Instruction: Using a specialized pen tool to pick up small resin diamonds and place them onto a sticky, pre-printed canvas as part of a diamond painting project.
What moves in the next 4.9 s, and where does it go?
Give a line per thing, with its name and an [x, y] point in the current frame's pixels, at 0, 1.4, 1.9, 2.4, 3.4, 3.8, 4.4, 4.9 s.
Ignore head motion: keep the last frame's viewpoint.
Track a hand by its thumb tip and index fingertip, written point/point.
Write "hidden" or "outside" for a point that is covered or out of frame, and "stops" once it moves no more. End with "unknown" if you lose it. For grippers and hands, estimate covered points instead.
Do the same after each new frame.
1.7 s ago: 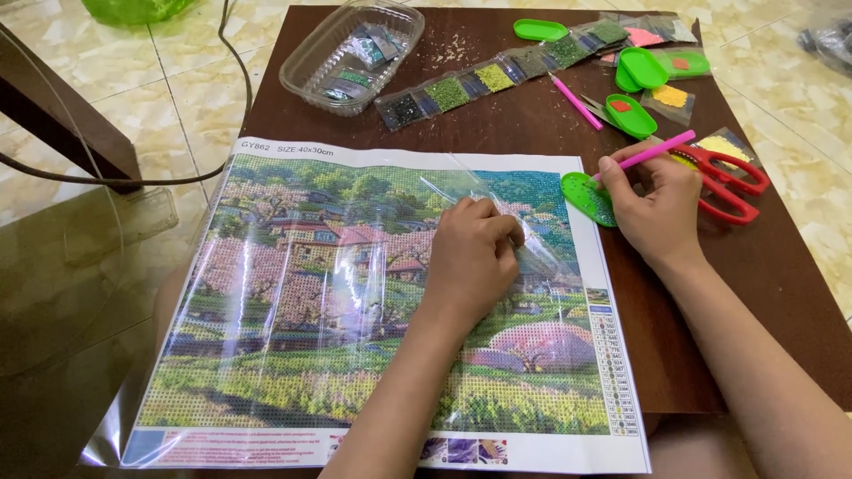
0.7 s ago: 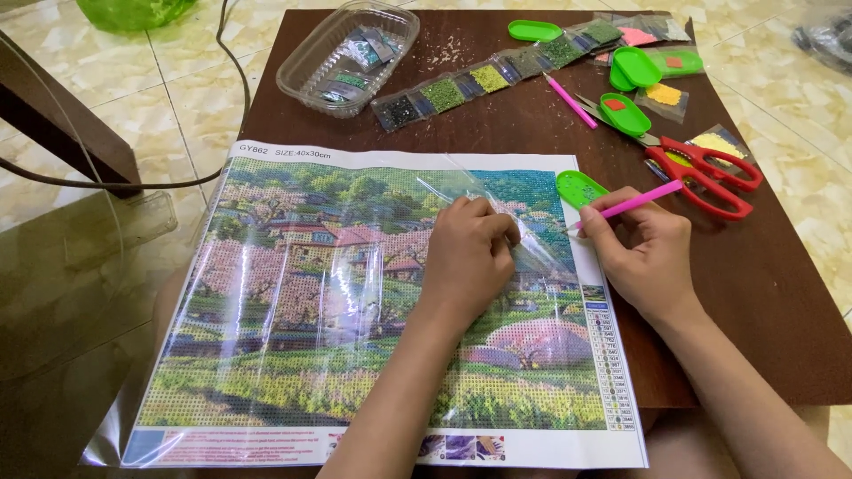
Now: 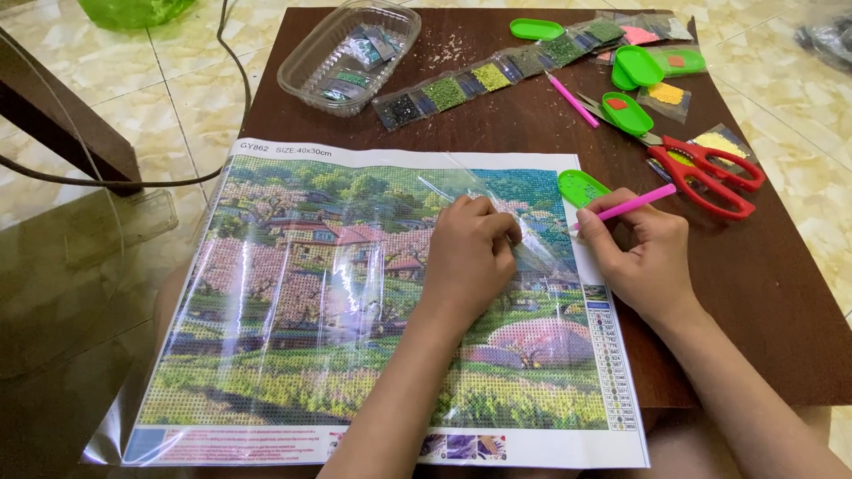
pink diamond painting pen: [623, 206] [633, 152] [648, 161] [631, 207] [660, 177] [631, 154] [648, 166] [632, 200]
right hand: [580, 213]/[582, 224] [593, 155]/[591, 168] [606, 160]/[601, 172] [590, 211]/[590, 220] [616, 175]/[610, 186] [591, 156]/[589, 165] [603, 164]/[601, 176] [589, 206]/[590, 212]

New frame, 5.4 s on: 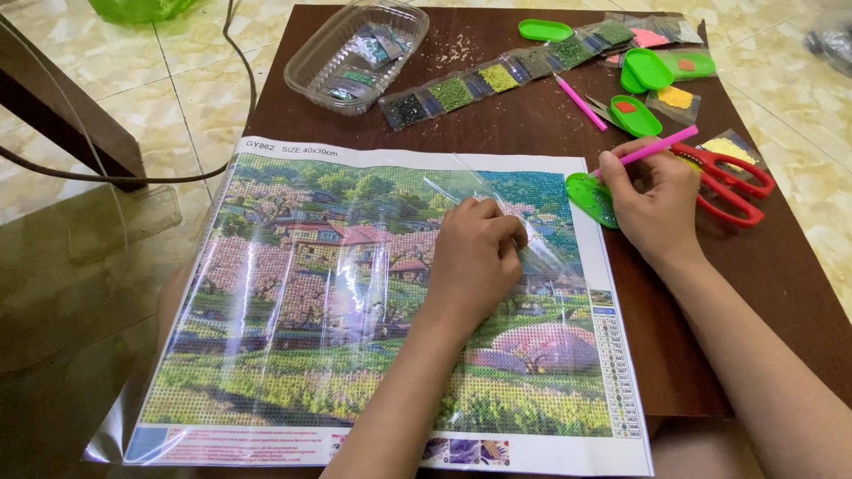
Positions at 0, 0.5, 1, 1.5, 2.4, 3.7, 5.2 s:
pink diamond painting pen: [643, 153] [646, 155] [645, 208] [638, 210] [646, 151] [644, 208] [668, 166]
right hand: [603, 154]/[602, 165] [606, 155]/[603, 167] [601, 211]/[601, 220] [593, 215]/[595, 222] [605, 150]/[602, 161] [601, 212]/[601, 221] [624, 163]/[621, 173]

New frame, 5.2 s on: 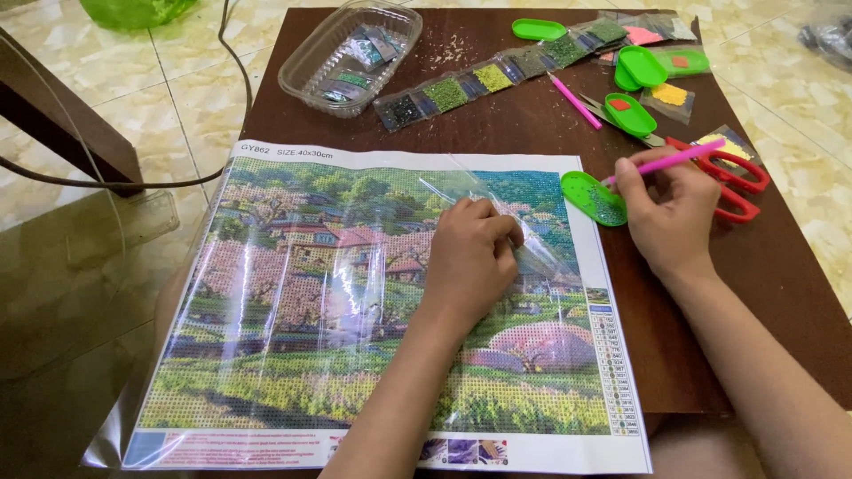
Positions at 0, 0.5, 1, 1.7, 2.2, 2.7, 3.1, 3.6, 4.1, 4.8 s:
pink diamond painting pen: [662, 162] [654, 155] [648, 160] [635, 214] [625, 212] [664, 190] [647, 158] [656, 158] [637, 207] [624, 211]
right hand: [618, 161]/[615, 171] [614, 157]/[613, 170] [610, 165]/[608, 176] [592, 215]/[590, 224] [581, 218]/[581, 230] [617, 185]/[614, 193] [608, 158]/[605, 175] [616, 158]/[611, 174] [595, 209]/[593, 221] [583, 217]/[583, 227]

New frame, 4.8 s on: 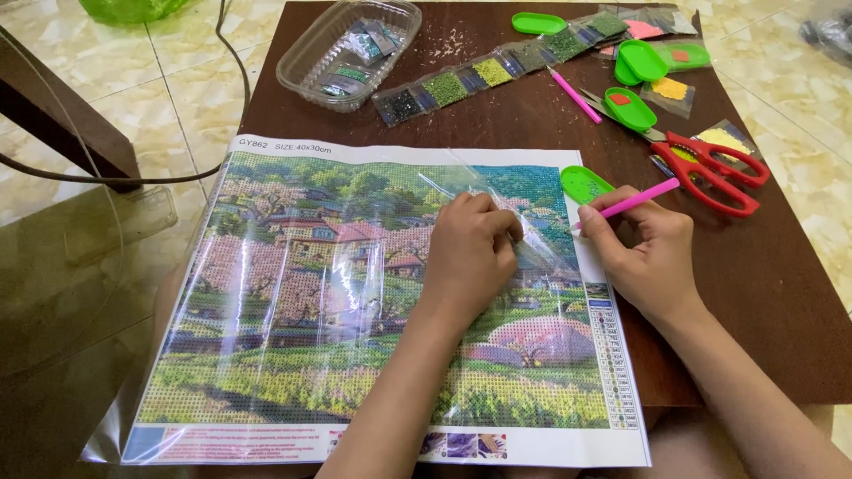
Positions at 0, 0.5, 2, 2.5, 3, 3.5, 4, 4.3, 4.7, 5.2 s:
pink diamond painting pen: [624, 205] [665, 161] [632, 206] [628, 208] [676, 161] [658, 155] [665, 171] [644, 208] [636, 209] [634, 209]
right hand: [583, 212]/[583, 222] [624, 158]/[618, 174] [588, 211]/[589, 220] [585, 215]/[587, 222] [634, 158]/[631, 167] [617, 156]/[612, 168] [621, 171]/[614, 184] [600, 211]/[600, 219] [594, 214]/[593, 219] [591, 214]/[591, 220]

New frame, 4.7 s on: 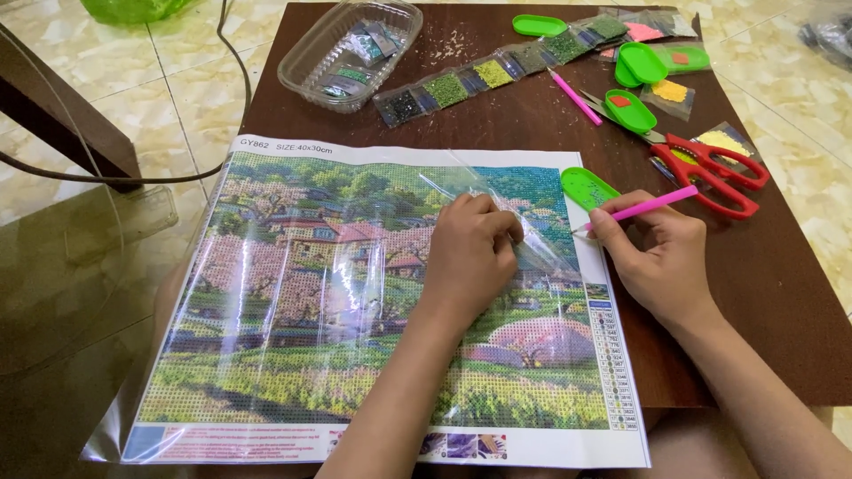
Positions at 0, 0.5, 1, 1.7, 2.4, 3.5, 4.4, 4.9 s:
pink diamond painting pen: [636, 210] [634, 211] [688, 167] [664, 162] [627, 201] [611, 213] [655, 170] [649, 172]
right hand: [594, 215]/[594, 220] [592, 215]/[591, 221] [645, 162]/[643, 170] [625, 164]/[621, 175] [583, 204]/[582, 213] [567, 216]/[570, 224] [615, 171]/[613, 182] [607, 176]/[608, 186]

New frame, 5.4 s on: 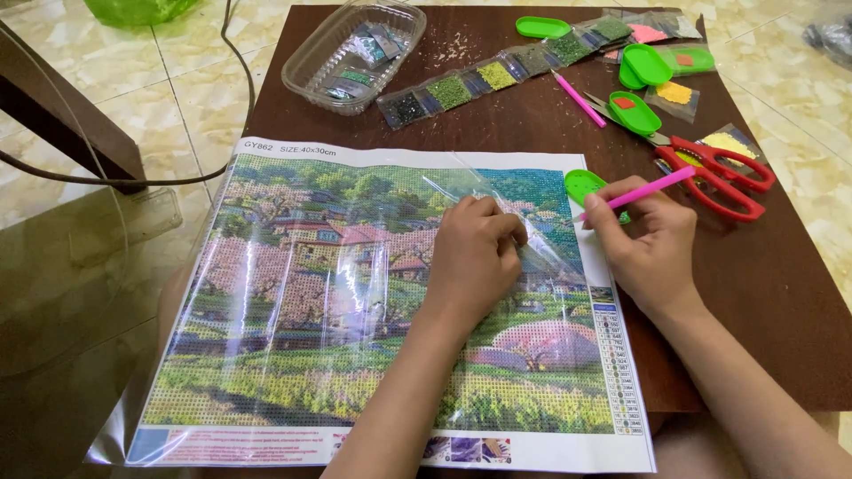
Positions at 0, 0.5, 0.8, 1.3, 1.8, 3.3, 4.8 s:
pink diamond painting pen: [635, 196] [617, 203] [608, 211] [620, 265] [604, 270] [628, 239] [609, 242]
right hand: [588, 198]/[588, 209] [568, 210]/[572, 222] [563, 216]/[567, 228] [581, 236]/[566, 226] [569, 240]/[561, 244] [564, 225]/[573, 208] [556, 231]/[555, 225]

